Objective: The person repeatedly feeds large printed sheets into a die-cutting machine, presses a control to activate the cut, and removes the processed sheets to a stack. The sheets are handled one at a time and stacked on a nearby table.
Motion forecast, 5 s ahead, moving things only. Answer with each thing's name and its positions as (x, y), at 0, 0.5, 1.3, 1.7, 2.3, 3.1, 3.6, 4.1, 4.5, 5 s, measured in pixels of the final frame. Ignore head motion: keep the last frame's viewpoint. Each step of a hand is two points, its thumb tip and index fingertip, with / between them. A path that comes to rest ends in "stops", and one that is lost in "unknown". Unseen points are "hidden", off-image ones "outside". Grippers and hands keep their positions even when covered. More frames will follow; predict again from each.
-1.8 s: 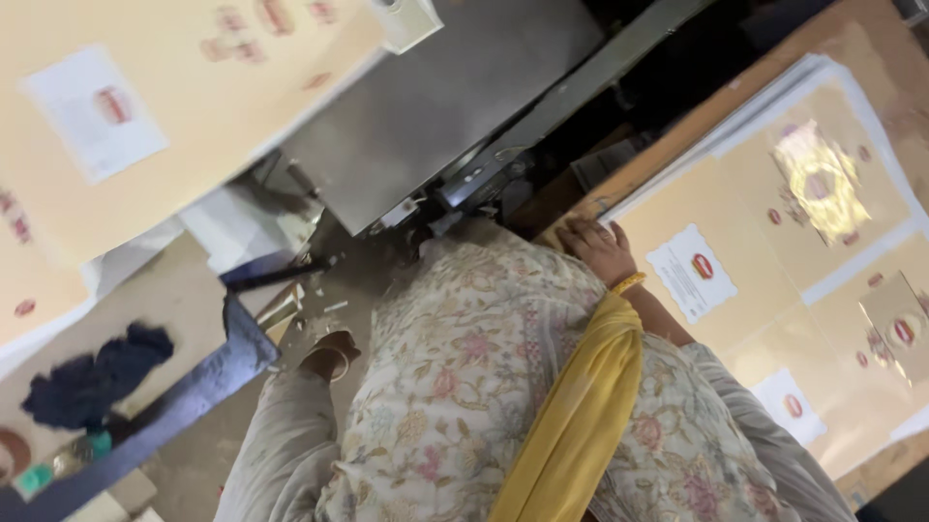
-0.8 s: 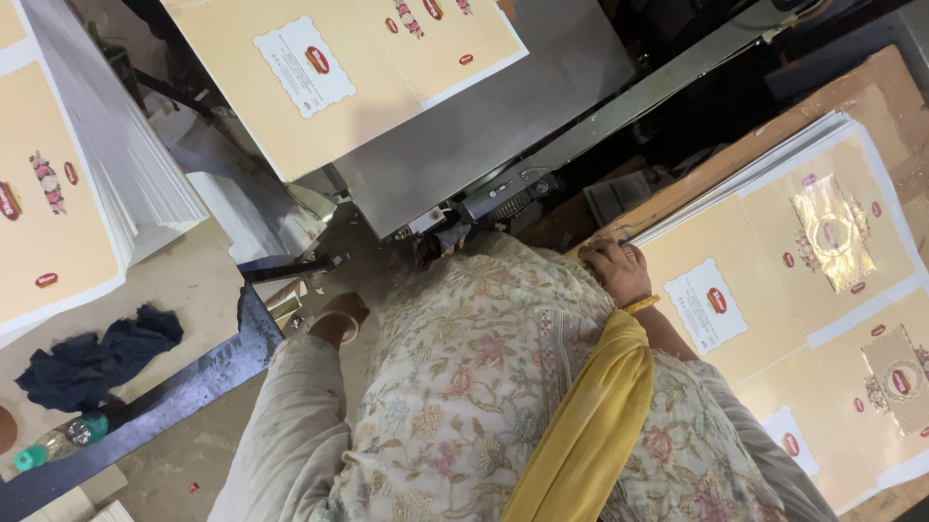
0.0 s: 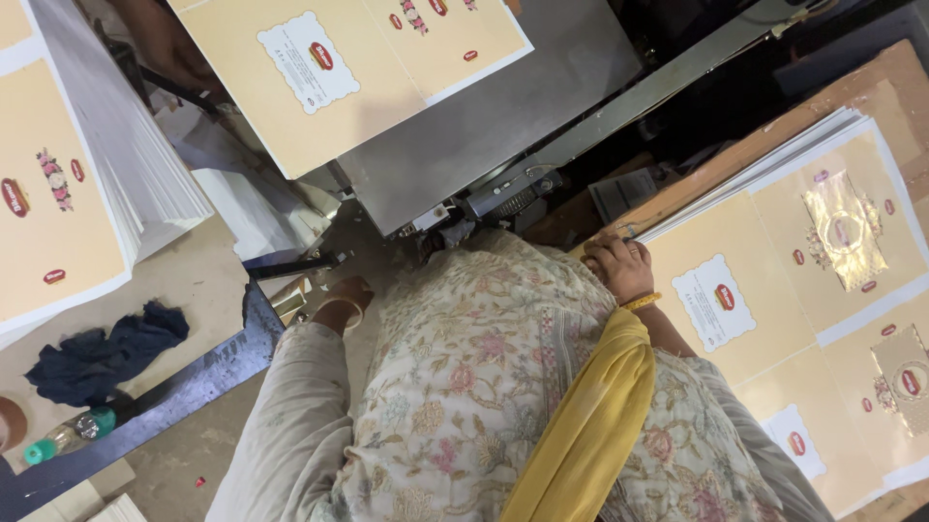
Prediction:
cream printed sheet: (337, 51) (337, 51) (337, 51) (337, 51) outside outside outside (926, 350) (828, 341) (819, 341)
left hand: (379, 291)/(373, 285) (388, 290)/(383, 282) (403, 323)/(393, 310) (391, 269)/(388, 268) (380, 235)/(375, 233) (382, 255)/(376, 249) (548, 142)/(570, 76) (642, 250)/(641, 248) (627, 267)/(637, 264) (588, 282)/(614, 248)
right hand: (587, 260)/(589, 248) (588, 260)/(583, 243) (571, 272)/(573, 237) (577, 253)/(573, 235) outside outside (833, 20)/outside unknown

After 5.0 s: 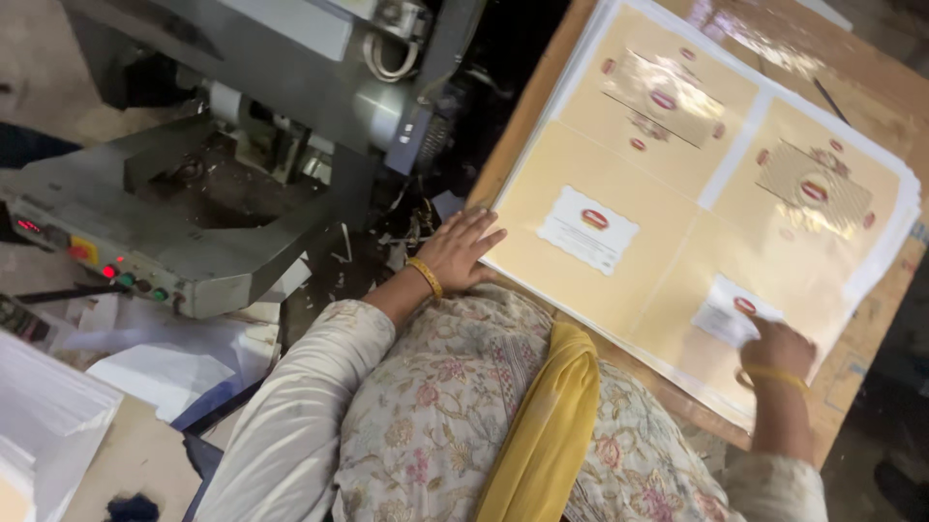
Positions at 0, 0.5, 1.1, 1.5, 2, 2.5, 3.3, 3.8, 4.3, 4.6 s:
left hand: (490, 273)/(497, 230) (306, 300)/(299, 295) (287, 262)/(284, 263) (297, 309)/(291, 308) (379, 430)/(383, 426) (365, 444)/(366, 440) (332, 328)/(332, 325) (319, 344)/(320, 343) (343, 326)/(339, 323) (319, 325)/(317, 326)
right hand: (753, 343)/(743, 313) (376, 155)/(349, 142) (382, 206)/(364, 199) (400, 213)/(387, 203) (437, 247)/(422, 238) (460, 254)/(443, 243) (459, 246)/(444, 235) (450, 252)/(437, 241) (448, 247)/(434, 236) (455, 238)/(441, 228)

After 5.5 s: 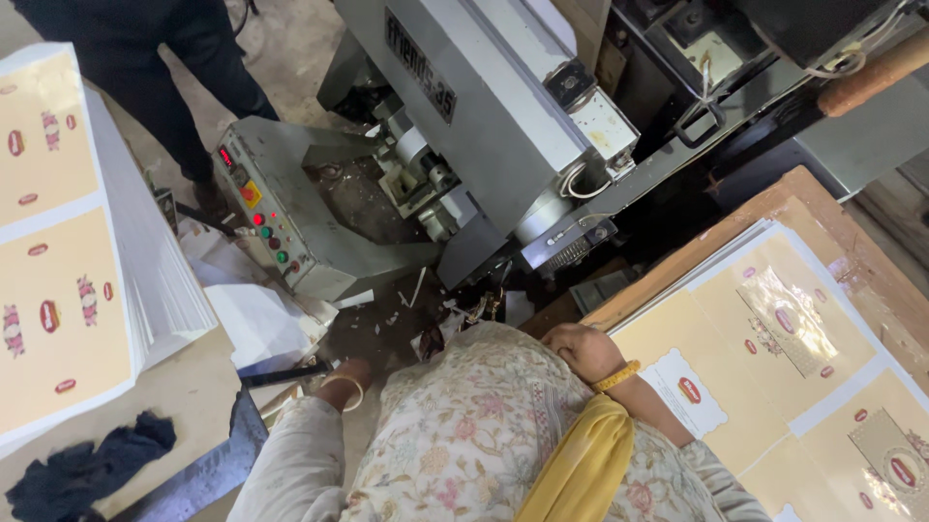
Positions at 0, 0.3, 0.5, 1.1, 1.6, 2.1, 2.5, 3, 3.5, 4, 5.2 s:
left hand: (373, 369)/(372, 370) (382, 371)/(379, 372) (380, 369)/(378, 370) (393, 351)/(393, 348) (400, 366)/(389, 366) (396, 363)/(389, 364) (382, 357)/(378, 356) (370, 340)/(368, 338) (375, 331)/(377, 326) (351, 343)/(349, 347) (522, 278)/(542, 243)
right hand: (561, 353)/(556, 352) (567, 357)/(564, 356) (567, 361)/(567, 360) (585, 385)/(576, 379) (580, 387)/(573, 385) (569, 369)/(562, 363) (556, 353)/(547, 350) (542, 326)/(532, 324) (550, 226)/(539, 213) (610, 14)/outside (894, 470)/(859, 410)

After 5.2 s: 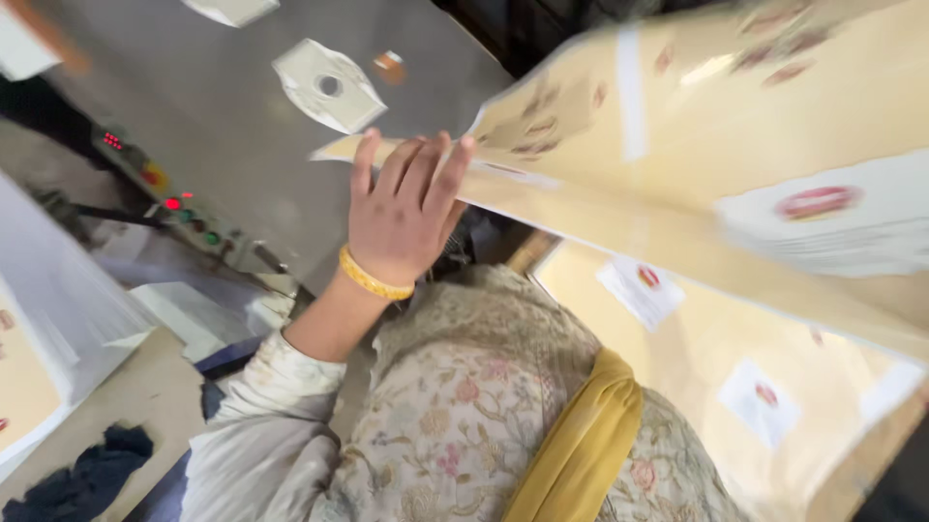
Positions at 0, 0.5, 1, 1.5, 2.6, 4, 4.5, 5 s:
cream printed sheet: (653, 181) (847, 315) (765, 308) (765, 297) stops
left hand: (456, 197)/(466, 151) (579, 274)/(588, 269) (531, 289)/(544, 278) (542, 305)/(552, 282) (331, 360)/(320, 356) (336, 353)/(330, 344) (340, 353)/(331, 345) (338, 334)/(336, 331)
right hand: (846, 305)/(811, 256) outside/(860, 506) (763, 510)/(764, 500) (730, 392)/(741, 376) (529, 276)/(513, 255) (528, 278)/(516, 257) stops

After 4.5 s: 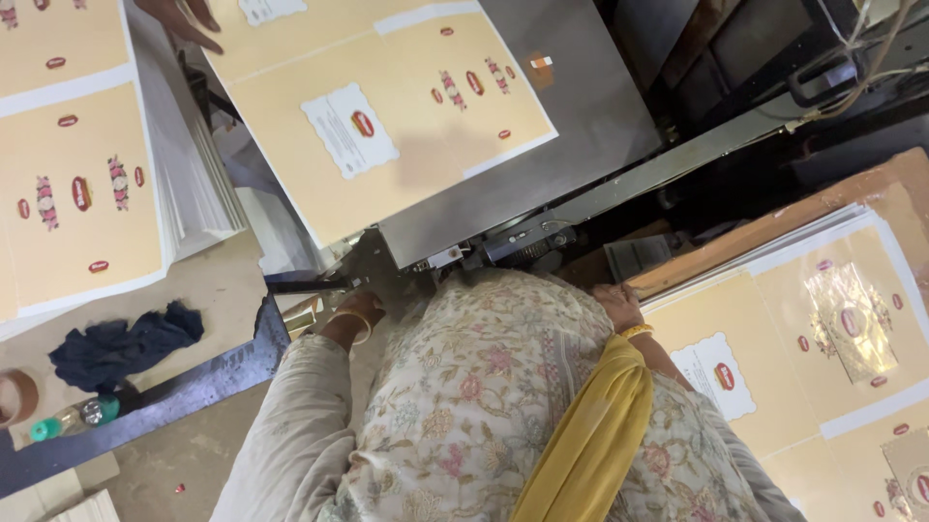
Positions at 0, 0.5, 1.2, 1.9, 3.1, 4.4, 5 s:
cream printed sheet: (363, 80) (363, 80) (363, 80) (363, 80) (363, 80) hidden outside
left hand: (390, 311)/(384, 301) (395, 293)/(392, 289) (392, 296)/(389, 289) (390, 303)/(386, 294) (406, 308)/(403, 297) (412, 264)/(412, 255) (466, 212)/(474, 198)
right hand: (587, 308)/(578, 287) (586, 313)/(578, 293) (585, 311)/(575, 291) (581, 308)/(573, 291) (578, 304)/(570, 292) outside outside

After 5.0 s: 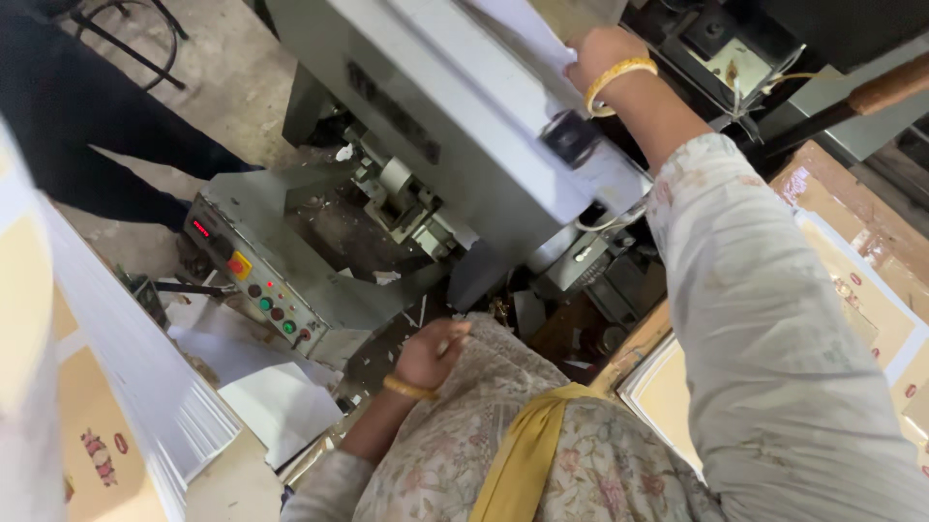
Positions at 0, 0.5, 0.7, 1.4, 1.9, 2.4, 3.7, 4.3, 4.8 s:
cream printed sheet: (523, 26) (834, 282) outside outside outside outside outside hidden hidden
cream printed sheet: (22, 334) (22, 334) (22, 334) (22, 334) (366, 138) outside outside outside outside
left hand: (465, 343)/(467, 326) (692, 298)/(742, 259) (799, 385)/(901, 358) (678, 396)/(679, 390) (684, 405)/(691, 384) (492, 379)/(494, 372) (828, 364)/(833, 357) (702, 388)/(707, 360) (632, 350)/(628, 338)
right hand: (568, 69)/(575, 44) outside outside outside outside outside outside outside (876, 222)/(878, 186)

